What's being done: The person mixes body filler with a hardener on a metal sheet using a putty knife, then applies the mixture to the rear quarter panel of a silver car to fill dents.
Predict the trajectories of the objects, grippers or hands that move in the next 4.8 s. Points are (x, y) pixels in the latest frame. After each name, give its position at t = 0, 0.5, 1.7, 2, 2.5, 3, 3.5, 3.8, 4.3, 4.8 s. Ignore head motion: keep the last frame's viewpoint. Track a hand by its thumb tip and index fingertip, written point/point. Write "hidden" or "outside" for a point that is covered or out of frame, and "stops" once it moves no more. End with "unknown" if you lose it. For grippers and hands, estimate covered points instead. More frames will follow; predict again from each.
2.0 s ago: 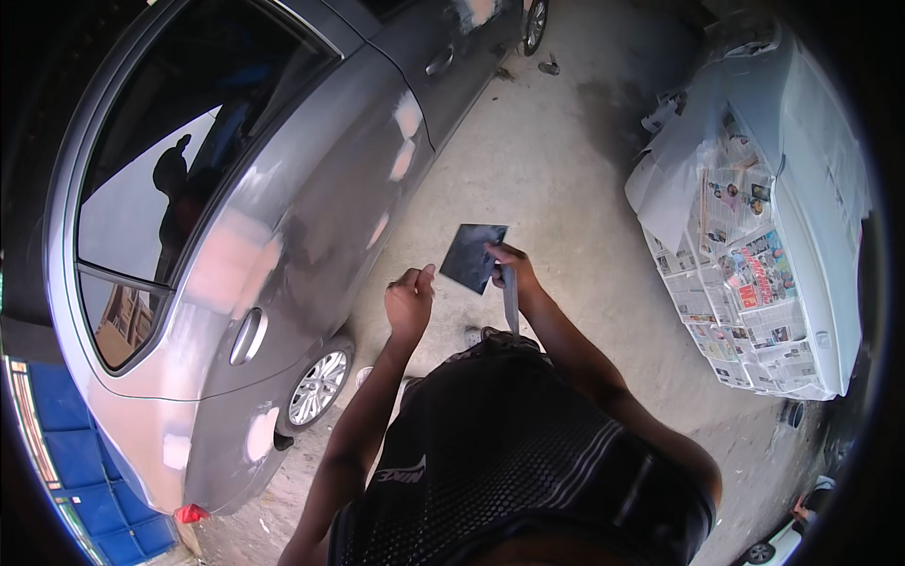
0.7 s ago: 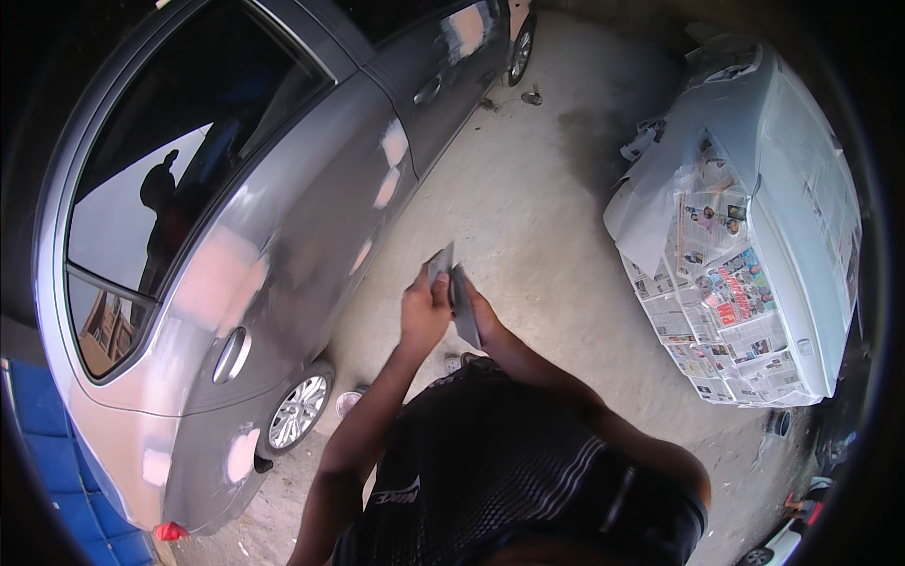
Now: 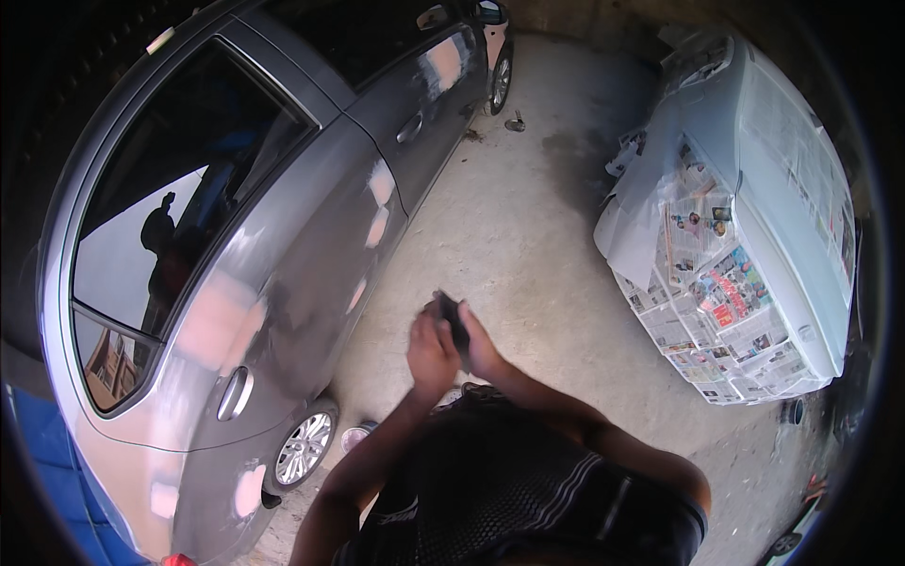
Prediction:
thin metal putty spreader: (436, 307) (401, 299) (362, 493) (390, 534) (407, 546) (399, 508) (347, 524) (351, 530) (340, 465) (365, 401)
stained metal mixing sheet: (452, 320) (459, 320) (340, 455) (352, 516) (361, 547) (369, 474) (343, 458) (344, 455) (368, 431) (397, 400)
left hand: (445, 324)/(439, 307) (395, 297)/(391, 287) (328, 464)/(345, 470) (354, 526)/(370, 528) (368, 550)/(378, 548) (382, 513)/(389, 504) (348, 523)/(352, 524) (352, 530)/(356, 530) (345, 473)/(341, 473) (355, 466)/(351, 466)
right hand: (462, 301)/(434, 297) (446, 339)/(446, 295) (496, 384)/(504, 375) (473, 418)/(484, 414) (369, 503)/(363, 488) (367, 470)/(364, 467) (332, 455)/(325, 456) (331, 449)/(330, 453) (351, 449)/(350, 446) (372, 403)/(372, 402)

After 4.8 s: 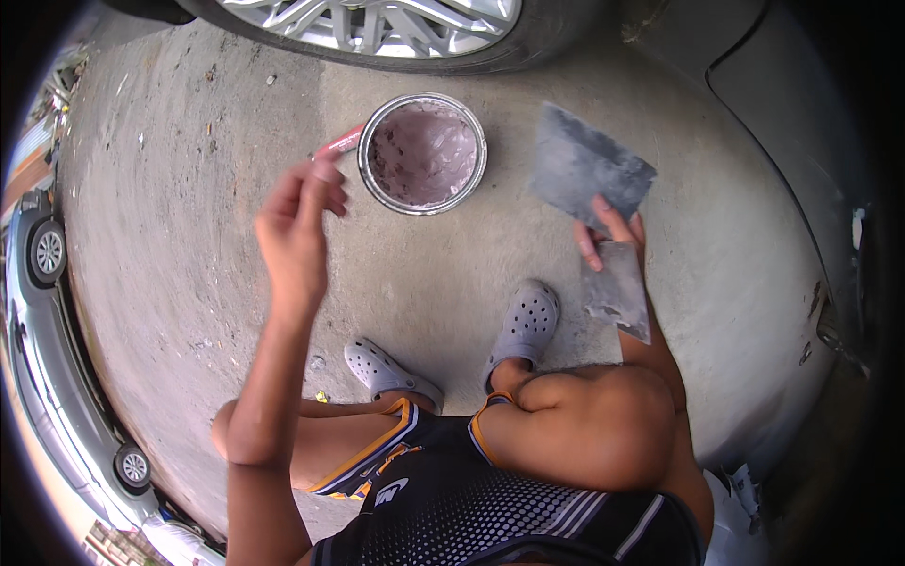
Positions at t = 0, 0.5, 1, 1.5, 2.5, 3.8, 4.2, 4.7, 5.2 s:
thin metal putty spreader: (588, 170) (440, 147) (379, 181) (374, 154) (425, 147) (342, 170) (438, 219) (403, 140) (424, 139)
stained metal mixing sheet: (617, 289) (561, 287) (589, 283) (592, 296) (592, 287) (456, 133) (485, 153) (595, 159) (590, 205)
left hand: (332, 176)/(332, 155) (418, 174)/(421, 154) (360, 198)/(351, 157) (368, 146)/(370, 123) (423, 161)/(417, 137) (309, 242)/(299, 169) (402, 279)/(455, 251) (390, 160)/(405, 125) (431, 153)/(426, 134)
right hand: (594, 198)/(586, 191) (498, 193)/(490, 211) (601, 222)/(562, 234) (602, 265)/(579, 275) (598, 254)/(579, 261) (486, 96)/(467, 94) (509, 126)/(485, 118) (622, 144)/(600, 128) (611, 193)/(592, 180)

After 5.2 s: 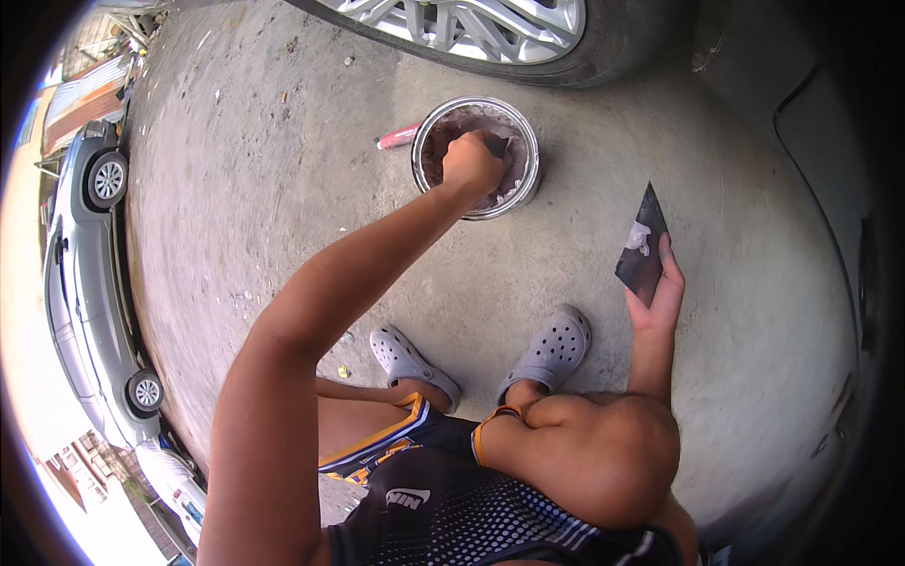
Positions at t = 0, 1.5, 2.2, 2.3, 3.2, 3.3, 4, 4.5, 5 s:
thin metal putty spreader: (492, 144) (453, 161) (500, 171) (479, 156) (477, 232) (471, 245) (401, 222) (420, 256) (409, 172)
stained metal mixing sheet: (645, 246) (616, 177) (627, 211) (623, 206) (523, 178) (528, 190) (544, 240) (549, 250) (526, 281)
left hand: (496, 160)/(495, 139) (410, 197)/(450, 166) (489, 164)/(497, 145) (474, 147)/(488, 132) (430, 295)/(462, 281) (429, 308)/(465, 293) (372, 251)/(355, 195) (392, 258)/(396, 214) (346, 173)/(384, 154)
right hand: (668, 238)/(652, 221) (646, 154)/(624, 131) (653, 197)/(640, 179) (650, 194)/(635, 177) (544, 155)/(510, 142) (546, 165)/(513, 154) (560, 198)/(544, 184) (568, 208)/(548, 192) (537, 251)/(527, 221)

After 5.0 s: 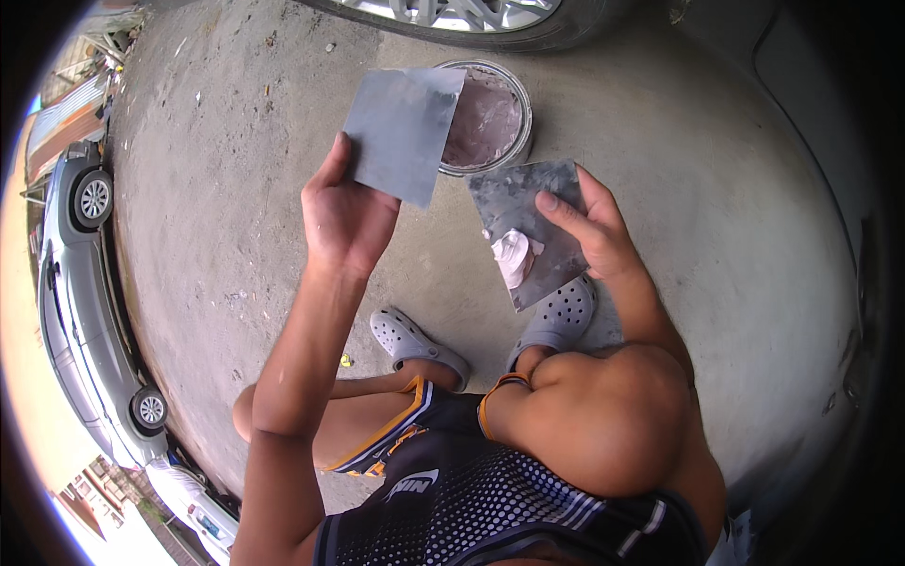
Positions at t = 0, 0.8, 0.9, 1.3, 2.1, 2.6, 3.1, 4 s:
thin metal putty spreader: (402, 133) (421, 141) (421, 143) (419, 141) (451, 217) (453, 293) (438, 251) (402, 272)
stained metal mixing sheet: (532, 231) (473, 245) (474, 245) (467, 245) (509, 213) (553, 173) (502, 215) (514, 221)
left hand: (338, 137)/(375, 118) (379, 137)/(411, 122) (384, 135)/(417, 121) (383, 137)/(416, 123) (428, 235)/(480, 207) (461, 371)/(484, 299) (437, 278)/(472, 261) (383, 264)/(394, 230)
right hand: (540, 197)/(526, 172) (480, 218)/(462, 183) (480, 218)/(462, 181) (471, 227)/(455, 190) (531, 170)/(519, 178) (596, 142)/(571, 136) (517, 178)/(502, 165) (523, 179)/(503, 164)

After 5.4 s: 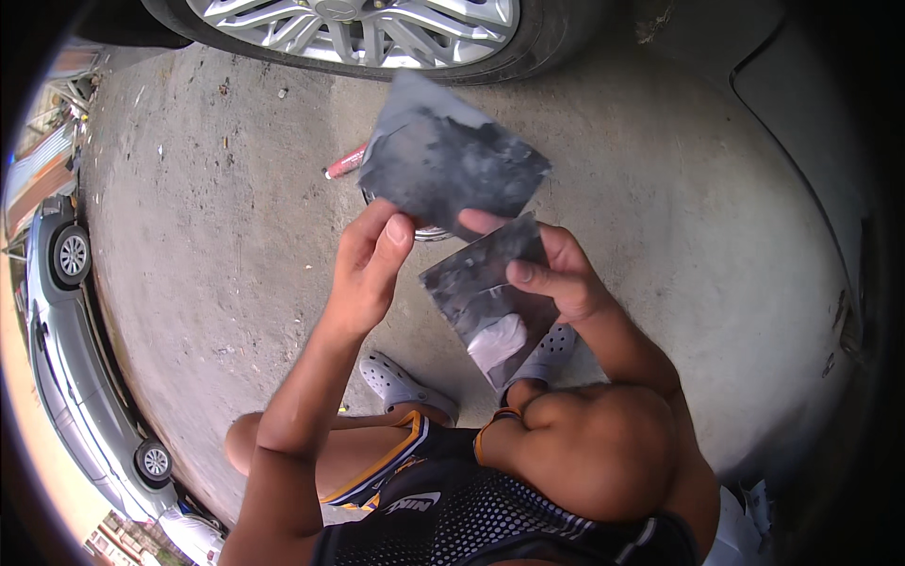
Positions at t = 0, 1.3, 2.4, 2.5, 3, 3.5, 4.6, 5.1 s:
thin metal putty spreader: (448, 158) (440, 152) (400, 157) (363, 163) (371, 249) (392, 310) (411, 159) (531, 145)
stained metal mixing sheet: (493, 299) (566, 258) (563, 232) (554, 218) (452, 211) (482, 254) (472, 304) (559, 270)
left hand: (382, 208)/(419, 183) (427, 165)/(430, 156) (389, 171)/(392, 141) (348, 177)/(354, 139) (338, 307)/(315, 293) (386, 343)/(404, 338) (335, 187)/(329, 149) (366, 160)/(364, 139)
right hand: (517, 271)/(479, 217) (586, 229)/(568, 215) (586, 208)/(571, 197) (578, 192)/(563, 183) (489, 173)/(454, 168) (509, 206)/(472, 198) (486, 260)/(452, 214) (580, 241)/(558, 200)

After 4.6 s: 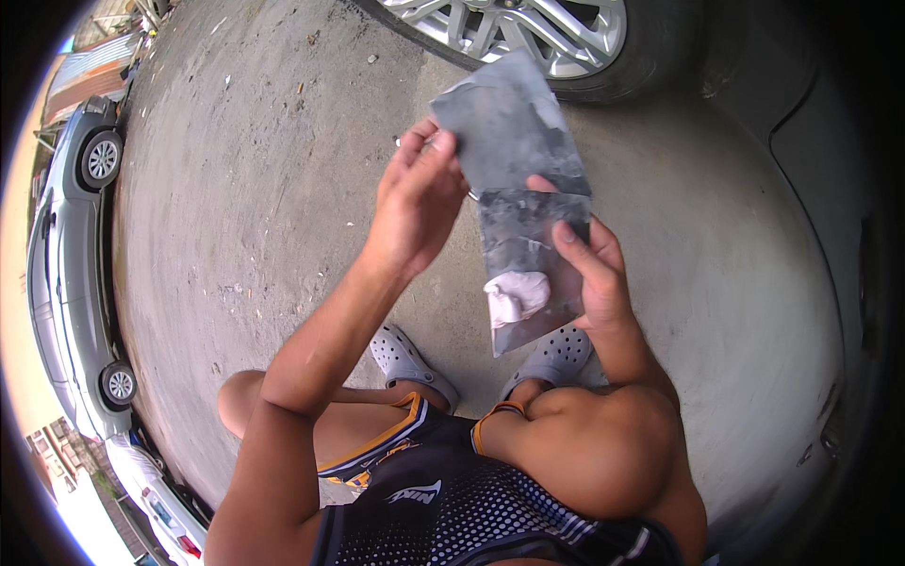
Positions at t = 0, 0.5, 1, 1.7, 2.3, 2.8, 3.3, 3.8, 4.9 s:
thin metal putty spreader: (512, 130) (598, 154) (568, 134) (311, 91) (351, 94) (339, 101) (329, 129) (315, 163) (312, 171)
stained metal mixing sheet: (534, 266) (604, 264) (590, 255) (370, 160) (406, 160) (397, 168) (383, 188) (366, 216) (368, 224)
red hardener tube: hidden (442, 139) (333, 159) (253, 209) (222, 225) (245, 240) (256, 255) (274, 264) (293, 237)
left hand: (439, 134)/(433, 106) (426, 148)/(429, 129) (344, 179)/(332, 168) (260, 218)/(263, 200) (236, 211)/(235, 212) (218, 207)/(245, 202) (240, 208)/(268, 218) (279, 224)/(295, 230) (303, 236)/(309, 231)
right hand: (559, 224)/(532, 186) (627, 239)/(611, 206) (607, 222)/(588, 189) (350, 112)/(351, 115) (391, 116)/(384, 117) (377, 124)/(373, 125) (363, 152)/(360, 153) (340, 182)/(340, 184) (335, 190)/(336, 188)

